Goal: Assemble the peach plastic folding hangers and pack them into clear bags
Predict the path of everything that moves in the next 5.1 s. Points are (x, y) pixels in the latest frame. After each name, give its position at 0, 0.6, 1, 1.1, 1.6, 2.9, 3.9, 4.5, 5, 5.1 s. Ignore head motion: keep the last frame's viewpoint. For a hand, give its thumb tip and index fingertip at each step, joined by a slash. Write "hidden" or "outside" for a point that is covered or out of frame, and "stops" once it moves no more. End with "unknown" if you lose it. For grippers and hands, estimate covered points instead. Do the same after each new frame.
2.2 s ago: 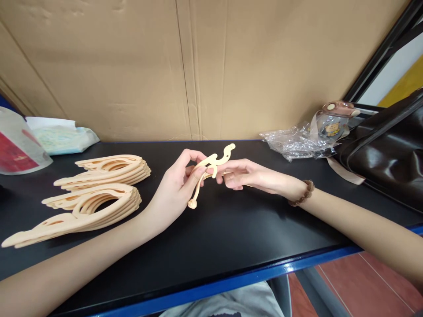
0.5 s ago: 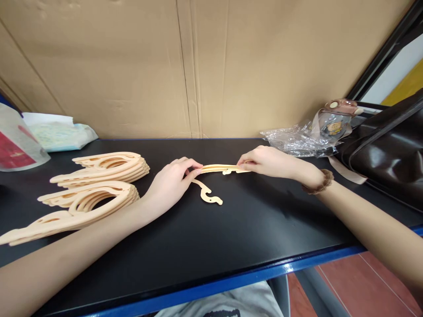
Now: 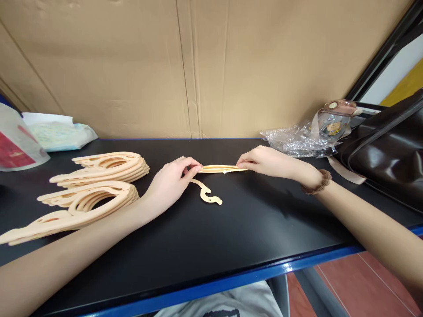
peach hanger hook: hidden hidden (241, 160) (238, 170) (236, 162) (223, 166) (220, 168) (218, 174) stops
peach hanger inner arm: (220, 166) (217, 165) (206, 154) (201, 155) (170, 143) (185, 182) (187, 183) (177, 181) (176, 180) (175, 179)
peach hanger inner arm: (220, 170) (206, 172) stops
peach notched hanger end piece: (236, 170) (237, 175) (226, 177) (224, 181) (229, 186) stops
left hand: (201, 166)/(201, 171) (200, 169)/(202, 166) (196, 154)/(197, 151) (197, 154)/(194, 148) (184, 149)/(191, 155) (225, 202)/(198, 202) (224, 202)/(188, 208) (222, 203)/(191, 207) (225, 210)/(194, 204) (224, 208)/(193, 204)
right hand: (241, 165)/(239, 171) (238, 172)/(242, 172) (230, 167)/(234, 165) (226, 171)/(230, 168) (229, 165)/(224, 163) (222, 169)/(218, 168) (218, 177)/(220, 175) (214, 181)/(218, 182) (214, 181)/(221, 182) (215, 179)/(221, 181)

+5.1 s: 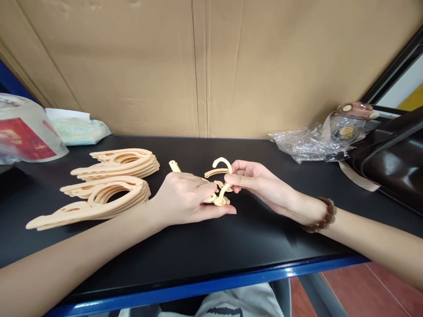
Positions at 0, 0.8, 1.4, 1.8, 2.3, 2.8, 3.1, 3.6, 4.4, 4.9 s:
peach hanger hook: (229, 173) (231, 167) (225, 175) (220, 170) (226, 169) (221, 171) (221, 170) (222, 168) (227, 172) (215, 141)
left hand: (233, 207)/(202, 202) (228, 195)/(199, 198) (228, 191)/(203, 195) (228, 194)/(210, 200) (227, 195)/(207, 203) (224, 196)/(205, 204) (225, 193)/(206, 201) (231, 194)/(205, 199) (230, 198)/(207, 200) (207, 164)/(205, 172)
right hand: (225, 179)/(231, 181) (228, 170)/(236, 173) (226, 170)/(215, 158) (223, 188)/(220, 187) (224, 190)/(227, 187) (220, 193)/(227, 192) (221, 189)/(227, 191) (221, 187)/(224, 189) (221, 189)/(227, 189) (235, 164)/(234, 155)

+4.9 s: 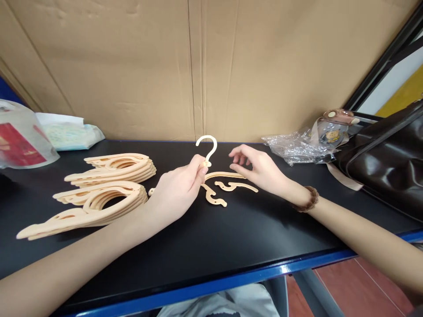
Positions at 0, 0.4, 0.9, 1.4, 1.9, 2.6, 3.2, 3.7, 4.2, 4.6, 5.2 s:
peach hanger hook: (212, 146) (204, 146) (214, 150) (219, 157) (224, 162) (226, 164) (225, 162) (221, 156) (220, 158) (215, 158) (224, 162)
peach hanger inner arm: (180, 180) (191, 178) (198, 183) (193, 192) (194, 197) (196, 199) (201, 199) (196, 192) (193, 192) (195, 196) (195, 196)
peach hanger inner arm: (224, 174) (226, 164) (227, 172) (231, 176) (233, 178) (236, 179) (235, 185) (234, 177) stops
left hand: (205, 168)/(203, 175) (208, 168)/(208, 169) (215, 166)/(218, 167) (218, 176)/(223, 175) (221, 184)/(227, 181) (221, 187)/(227, 184) (226, 187)/(229, 190) (218, 176)/(223, 175) (219, 175)/(224, 175) (220, 180)/(225, 182) (222, 180)/(229, 180)
right hand: (231, 167)/(231, 159) (240, 162)/(239, 170) (231, 169)/(237, 173) (234, 173)/(239, 174) (235, 177)/(241, 177) (235, 180)/(241, 178) (231, 187)/(236, 186) (236, 175)/(243, 175) stops

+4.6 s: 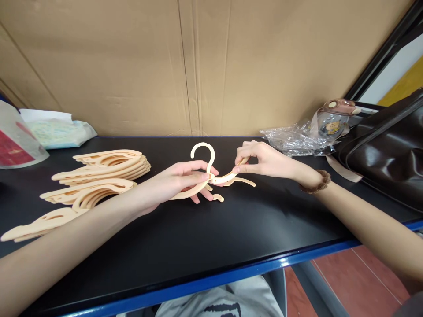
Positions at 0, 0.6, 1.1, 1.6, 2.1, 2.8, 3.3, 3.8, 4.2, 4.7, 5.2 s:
peach hanger hook: (210, 152) (220, 157) (223, 158) (222, 155) (221, 152) (210, 147) (205, 128) (221, 118) (244, 123) (267, 126) (264, 130)
peach hanger inner arm: (189, 192) (189, 193) (192, 193) (188, 193) (192, 191) (191, 184) (198, 168) (203, 153) (222, 158) (227, 156) (231, 160)
peach hanger inner arm: (231, 175) (231, 172) (233, 176) (232, 174) (231, 175) (227, 171) (224, 156) (235, 144) (274, 161) (279, 165) (282, 168)
peach notched hanger end piece: (213, 195) (213, 195) (213, 195) (213, 195) (213, 195) (213, 195) (213, 195) (213, 195) (213, 195) (213, 195) (205, 190)
left hand: (215, 175)/(221, 177) (217, 175)/(225, 175) (216, 178)/(228, 175) (214, 178)/(227, 174) (217, 177)/(224, 174) (212, 171)/(214, 164) (204, 159)/(206, 147) (190, 160)/(199, 157) (205, 168)/(213, 167) (194, 169)/(198, 164) (204, 176)/(196, 189)
right hand: (233, 174)/(240, 172) (233, 172)/(241, 170) (233, 175)/(241, 173) (234, 174)/(240, 172) (233, 172)/(240, 172) (226, 167)/(238, 170) (230, 154)/(238, 165) (240, 143)/(248, 147) (225, 169)/(213, 163) (232, 159)/(230, 158) (237, 159)/(233, 162)

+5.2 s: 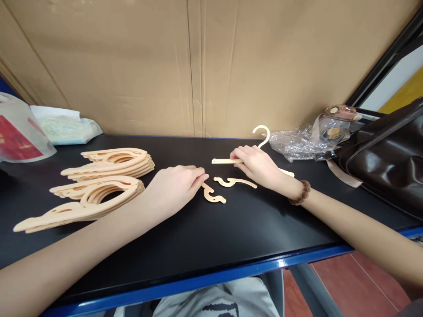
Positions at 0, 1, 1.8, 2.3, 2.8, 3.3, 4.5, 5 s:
peach hanger inner arm: (233, 161) (233, 166) (234, 169) (234, 169) (233, 170) (232, 170) (231, 173) (230, 174)
peach hanger inner arm: (283, 171) (277, 164) (283, 168) (282, 167) (280, 167) (279, 167) (270, 162) (273, 163)
peach notched hanger end piece: (208, 189) (206, 181) (207, 160) (196, 171) (202, 165) (202, 171) (195, 190) (195, 191)
left hand: (206, 176)/(198, 188) (211, 188)/(204, 196) (210, 167)/(208, 168) (212, 176)/(221, 171) (213, 165)/(221, 155) (207, 165)/(208, 170) (220, 179)/(220, 194) (219, 181)/(220, 194)
right hand: (238, 161)/(234, 163) (230, 170)/(239, 167) (231, 173)/(242, 170) (231, 173)/(241, 170) (229, 175)/(240, 171) (227, 176)/(240, 170) (226, 179)/(238, 173) (226, 180)/(238, 175)

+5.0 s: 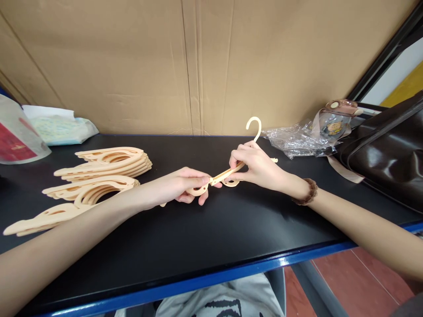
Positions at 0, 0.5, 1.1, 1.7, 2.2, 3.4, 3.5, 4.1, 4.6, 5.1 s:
peach hanger hook: (258, 125) (264, 118) (260, 127) (255, 130) (256, 135) (244, 128) (244, 128) (254, 126) (247, 127) (240, 132)
peach hanger inner arm: (229, 172) (229, 173) (228, 176) (228, 177) (229, 176) (218, 162) (218, 161) (221, 152) (218, 159) (222, 168)
peach hanger inner arm: (272, 159) (273, 152) (274, 162) (275, 166) (278, 168) hidden hidden hidden (285, 152) (278, 152)
peach notched hanger end piece: (193, 190) (192, 197) (193, 196) (201, 194) (204, 186) (176, 145) (174, 139) (179, 144) (174, 153) (195, 150)
left hand: (218, 179)/(219, 192) (219, 185)/(214, 197) (219, 184)/(220, 196) (216, 183)/(213, 200) (217, 187)/(201, 198) (189, 161)/(209, 142) (188, 157)/(203, 130) (204, 160)/(197, 170) (200, 160)/(187, 156) (208, 169)/(199, 147)
right hand: (225, 178)/(237, 172) (226, 175)/(240, 172) (225, 184)/(238, 176) (224, 186)/(237, 177) (221, 187)/(232, 176) (237, 155)/(234, 156) (237, 155)/(234, 157) (241, 149)/(238, 150) (236, 155)/(232, 154) (233, 162)/(230, 160)

